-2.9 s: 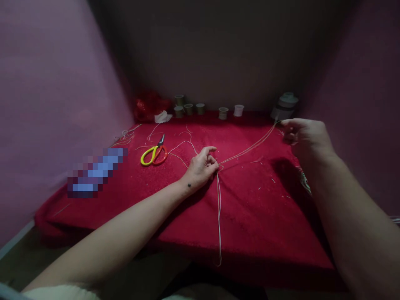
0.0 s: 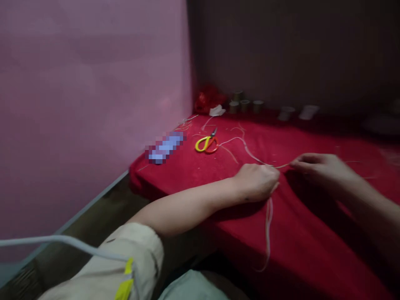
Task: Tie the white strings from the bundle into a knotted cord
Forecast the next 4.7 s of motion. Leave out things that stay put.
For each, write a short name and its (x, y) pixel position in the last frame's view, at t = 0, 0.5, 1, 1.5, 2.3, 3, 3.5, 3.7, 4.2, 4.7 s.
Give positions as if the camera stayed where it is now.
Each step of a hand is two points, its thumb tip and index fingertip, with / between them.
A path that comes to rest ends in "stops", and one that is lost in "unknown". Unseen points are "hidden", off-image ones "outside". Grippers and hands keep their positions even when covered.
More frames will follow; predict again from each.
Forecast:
white knotted strings: (274, 173) (271, 169) (271, 167) (270, 168) (270, 167) (271, 167) (271, 167) (271, 167) (271, 167) (279, 165)
left hand: (278, 184)/(272, 181) (276, 172)/(266, 174) (271, 167)/(265, 171) (271, 167)/(268, 169) (271, 167)/(268, 171) (270, 168)/(268, 171) (271, 169)/(268, 172) (271, 169)/(268, 172) (270, 169)/(268, 173) (294, 205)/(286, 208)
right hand: (290, 163)/(292, 170) (291, 163)/(293, 168) (297, 161)/(296, 166) (296, 161)/(292, 162) (278, 165)/(275, 167) (276, 165)/(279, 171) (277, 165)/(280, 172) (279, 165)/(281, 170) (277, 165)/(278, 168) (287, 167)/(288, 174)

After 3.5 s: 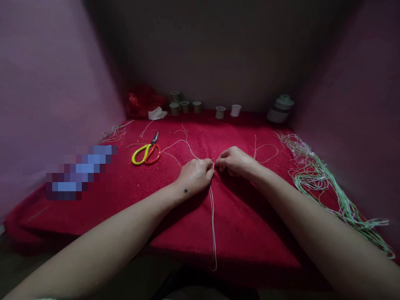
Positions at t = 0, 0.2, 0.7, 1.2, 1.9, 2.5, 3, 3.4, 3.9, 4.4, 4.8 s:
left hand: (212, 169)/(211, 172) (212, 169)/(211, 172) (211, 170)/(211, 173) (228, 202)/(223, 207) (212, 158)/(215, 158) (219, 162)/(217, 165) (220, 163)/(218, 166) (221, 162)/(218, 166) (221, 161)/(218, 165) (222, 162)/(221, 165) (219, 162)/(222, 161)
right hand: (217, 164)/(220, 169) (218, 164)/(220, 168) (218, 163)/(219, 166) (224, 164)/(225, 170) (230, 163)/(231, 168) (239, 161)/(240, 165) (250, 157)/(248, 158) (269, 140)/(266, 144) (286, 130)/(281, 132) (323, 116)/(309, 120) (338, 134)/(330, 137)

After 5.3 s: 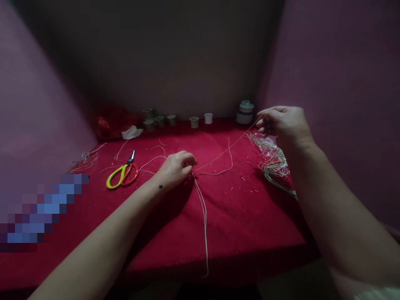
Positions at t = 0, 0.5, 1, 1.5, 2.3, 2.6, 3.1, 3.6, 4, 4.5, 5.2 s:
left hand: (190, 167)/(197, 166) (203, 170)/(200, 175) (199, 157)/(197, 158) (185, 146)/(185, 145) (175, 126)/(173, 124) (184, 154)/(187, 152) (191, 170)/(191, 168) (196, 166)/(196, 169) (195, 165)/(195, 167) (197, 171)/(199, 169) (192, 184)/(202, 178)
right hand: (262, 117)/(259, 116) (265, 121)/(262, 121) (265, 125)/(262, 124) (274, 127)/(266, 121) (276, 122)/(259, 131) (220, 159)/(218, 160) (199, 171)/(199, 173) (200, 171)/(197, 174) (202, 170)/(199, 173) (199, 168)/(202, 173) (199, 169)/(191, 163)

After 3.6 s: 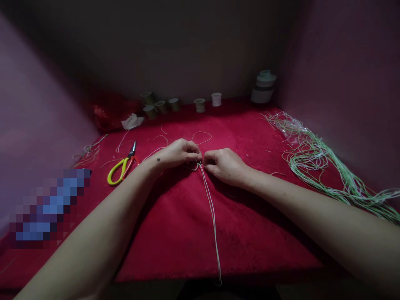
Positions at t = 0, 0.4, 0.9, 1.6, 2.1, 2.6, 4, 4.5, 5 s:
left hand: (203, 158)/(203, 162) (201, 157)/(201, 159) (204, 164)/(206, 162) (199, 180)/(210, 172) (201, 181)/(204, 180) (202, 182)/(204, 184) (202, 185)/(203, 189) (200, 184)/(199, 190) (192, 160)/(194, 155)
right hand: (207, 164)/(204, 167) (210, 162)/(207, 166) (206, 161)/(210, 166) (206, 162)/(197, 155) (200, 162)/(196, 161) (194, 152)/(198, 162) (212, 162)/(213, 164) (212, 160)/(212, 161) (212, 157)/(208, 161)

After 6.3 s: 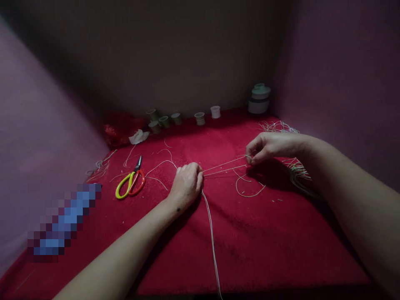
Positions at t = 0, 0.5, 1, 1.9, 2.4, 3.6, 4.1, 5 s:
left hand: (201, 173)/(201, 176) (201, 174)/(201, 176) (201, 172)/(201, 174) (196, 178)/(196, 176) stops
right hand: (254, 164)/(254, 164) (291, 122)/(290, 118) (274, 130)/(267, 127) (217, 167)/(212, 165) (204, 177)/(202, 179) (201, 177)/(202, 182) (199, 177)/(204, 184) (201, 179)/(202, 185)

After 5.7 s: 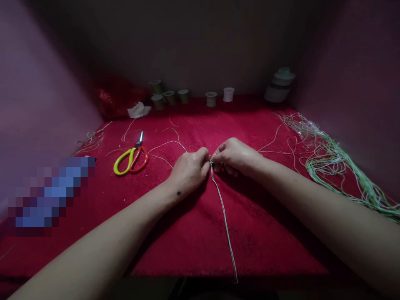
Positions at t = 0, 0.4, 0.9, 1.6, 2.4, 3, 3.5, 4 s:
right hand: (216, 162)/(216, 168) (214, 162)/(215, 168) (216, 162)/(216, 168) (216, 161)/(214, 165) (215, 161)/(213, 165) (215, 163)/(216, 169) (213, 161)/(215, 166) (222, 162)/(224, 166)

